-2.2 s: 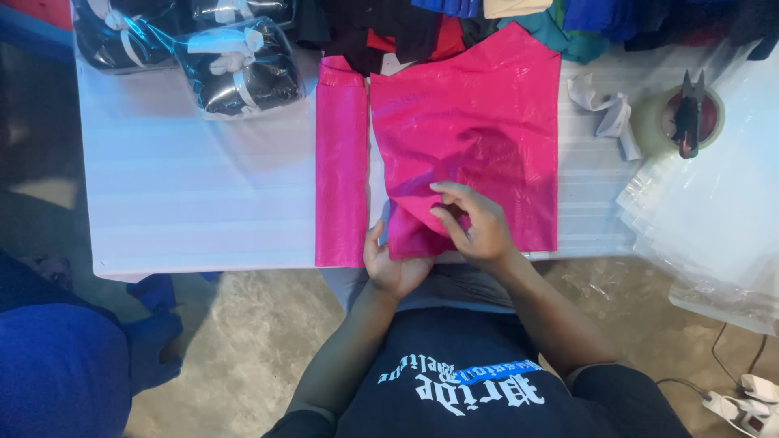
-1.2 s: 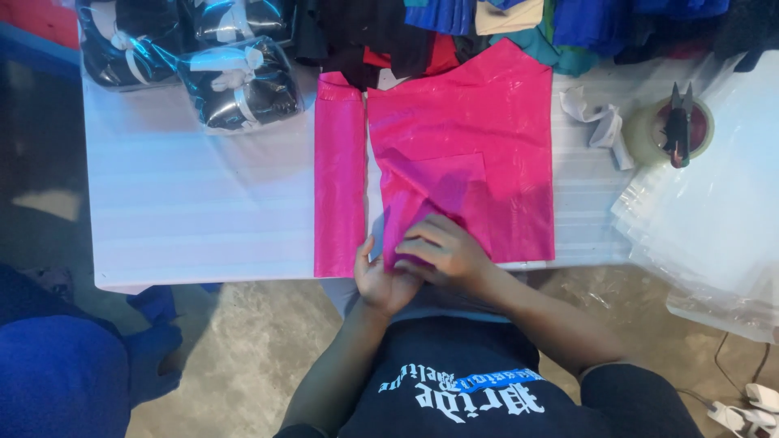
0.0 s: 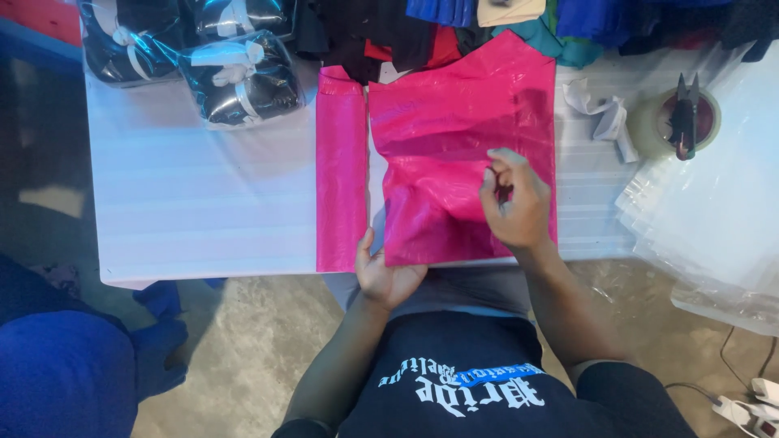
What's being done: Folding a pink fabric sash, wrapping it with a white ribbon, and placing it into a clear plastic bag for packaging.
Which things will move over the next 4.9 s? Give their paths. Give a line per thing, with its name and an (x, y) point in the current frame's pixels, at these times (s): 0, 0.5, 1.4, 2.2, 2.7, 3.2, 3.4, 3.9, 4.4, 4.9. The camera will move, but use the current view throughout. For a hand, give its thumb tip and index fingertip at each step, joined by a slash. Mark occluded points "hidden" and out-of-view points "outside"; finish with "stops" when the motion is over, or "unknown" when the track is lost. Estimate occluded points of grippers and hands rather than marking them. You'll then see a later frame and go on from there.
wide pink fabric piece: (465, 152) (465, 153) (464, 146) (465, 149) (462, 149) (464, 148) (465, 146) (469, 139) stops
left hand: (371, 229)/(412, 208) (370, 228)/(412, 206) (398, 220)/(403, 188) (419, 234)/(406, 201) (419, 241)/(397, 206) (397, 252)/(377, 199) (394, 256)/(403, 216) (437, 185)/(453, 166) (429, 176)/(438, 145) (443, 185)/(449, 146)
right hand: (491, 172)/(491, 152) (474, 172)/(478, 156) (431, 220)/(425, 216) (463, 196)/(464, 174) (496, 160)/(497, 141) (398, 261)/(400, 241) (401, 261)/(396, 244) (474, 181)/(478, 176) (487, 166)/(504, 140) (468, 228)/(503, 167)

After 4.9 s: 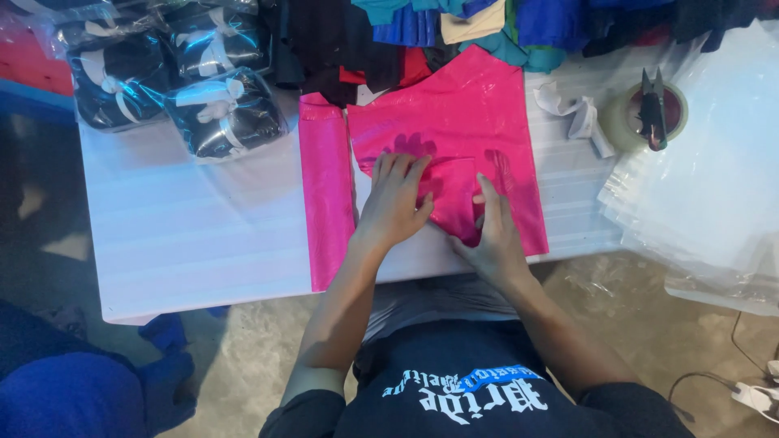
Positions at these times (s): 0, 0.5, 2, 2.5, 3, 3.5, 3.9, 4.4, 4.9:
wide pink fabric piece: (446, 148) (448, 149) (450, 176) (450, 176) (448, 174) (448, 174) (446, 175) (447, 193) (462, 194)
left hand: (428, 197)/(430, 160) (410, 204)/(425, 158) (441, 192)/(414, 138) (429, 188)/(404, 141) (444, 221)/(424, 171) (433, 238)/(405, 191) (428, 235)/(422, 190) (524, 142)/(533, 142) (493, 110)/(498, 111)
right hand: (456, 238)/(482, 176) (445, 238)/(452, 204) (471, 161)/(482, 103) (462, 152)/(460, 107) (484, 208)/(503, 151) (507, 204)/(538, 151) (537, 209)/(555, 206) (545, 225)/(551, 223) (575, 232)/(574, 203)

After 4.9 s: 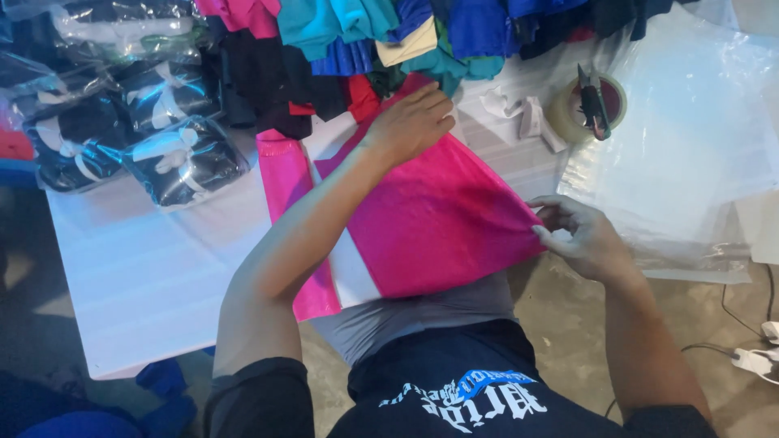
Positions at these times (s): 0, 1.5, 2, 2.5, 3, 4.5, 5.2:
wide pink fabric piece: (426, 207) (397, 166) (396, 162) (399, 185) (397, 192) (409, 172) (414, 189)
left hand: (443, 123)/(448, 123) (295, 119)/(301, 118) (298, 110)/(304, 109) (301, 167)/(312, 159) (317, 221)/(325, 220) (325, 150)/(334, 145) (335, 212)/(336, 213)
right hand: (536, 230)/(531, 202) (449, 75)/(451, 70) (461, 64)/(460, 61) (473, 131)/(468, 125) (481, 190)/(482, 190) (486, 122)/(481, 115) (503, 182)/(499, 176)

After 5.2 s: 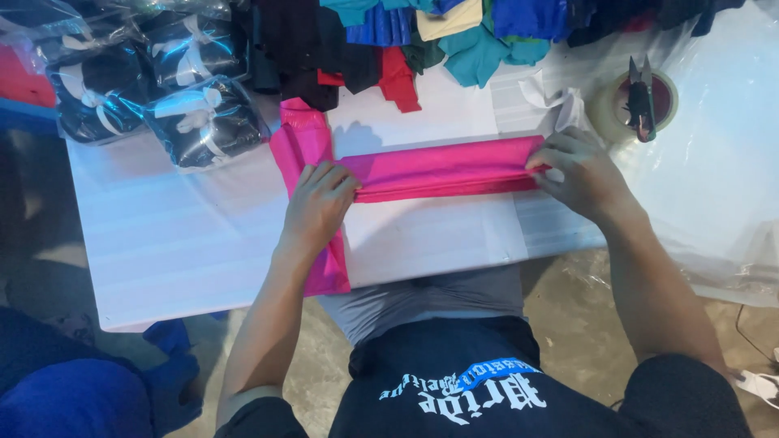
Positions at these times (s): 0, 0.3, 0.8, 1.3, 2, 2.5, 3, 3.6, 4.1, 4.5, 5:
narrow folded pink fabric strip: (307, 158) (307, 158) (305, 176) (307, 194) (308, 199) (340, 232) (384, 243) (397, 230) (418, 228) (432, 168) (452, 162)
left hand: (354, 187)/(355, 188) (292, 204)/(289, 200) (324, 242)/(307, 221) (332, 246)/(315, 214) (308, 238)/(301, 238) (350, 290)/(354, 243) (345, 245)/(354, 229) (356, 235)/(349, 222) (339, 228)/(334, 214) (355, 162)/(358, 148) (376, 153)/(387, 146)
right hand: (533, 172)/(531, 166) (515, 184)/(517, 173) (305, 220)/(295, 217) (322, 156)/(306, 147) (350, 257)/(353, 239) (381, 260)/(384, 233) (444, 259)/(439, 244) (461, 267)/(459, 240) (478, 232)/(480, 223) (515, 159)/(512, 146) (545, 139)/(546, 118)

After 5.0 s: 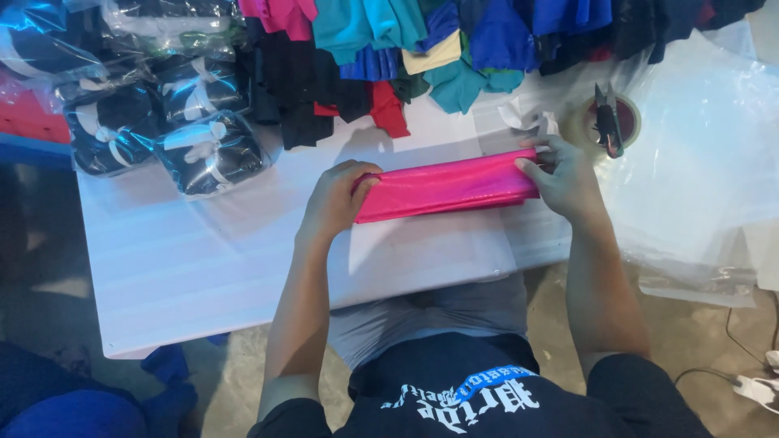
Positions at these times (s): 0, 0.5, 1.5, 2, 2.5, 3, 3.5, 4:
wide pink fabric piece: (443, 197) (445, 192) (432, 190) (448, 188) (465, 191) (436, 190) (403, 224) (406, 225)
left hand: (374, 177)/(384, 171) (373, 179)/(379, 173) (403, 206)/(393, 164) (438, 195)/(441, 167) (442, 202)/(443, 182) (413, 245)/(408, 229) (401, 231)/(404, 219) (388, 232)/(403, 219)
right hand: (528, 160)/(528, 142) (521, 170)/(527, 152) (487, 193)/(486, 161) (510, 175)/(517, 158) (525, 154)/(528, 131) (464, 111)/(459, 88) (412, 195)/(405, 165) (391, 273)/(385, 253)

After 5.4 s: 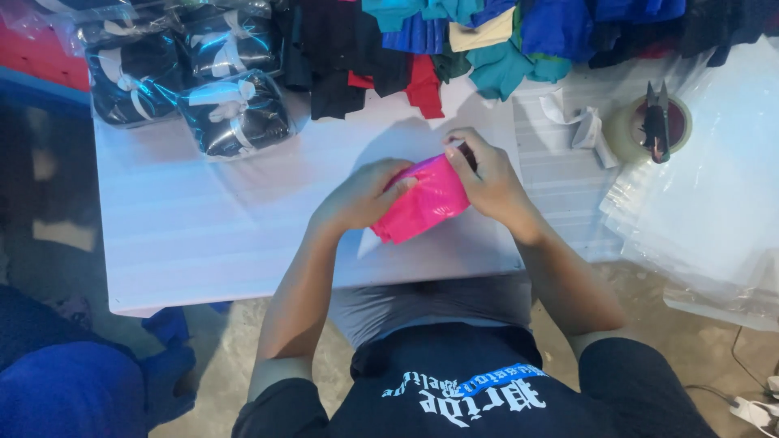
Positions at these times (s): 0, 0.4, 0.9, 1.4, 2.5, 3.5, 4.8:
wide pink fabric piece: (424, 198) (424, 176) (426, 174) (433, 176) (445, 194) (428, 191) (424, 198)
white ribbon: (585, 128) (585, 128) (585, 128) (585, 128) (585, 128) (502, 153) (447, 200)
left hand: (416, 177)/(424, 171) (409, 166)/(412, 148) (417, 170)/(415, 136) (414, 172)/(411, 147) (446, 175)/(450, 185) (435, 211)/(435, 167) (442, 210)/(433, 151)
right hand: (448, 147)/(440, 142) (439, 154)/(435, 142) (440, 142)/(431, 143) (453, 168)/(468, 150) (512, 133)/(516, 116) (418, 189)/(408, 172) (427, 206)/(451, 210)

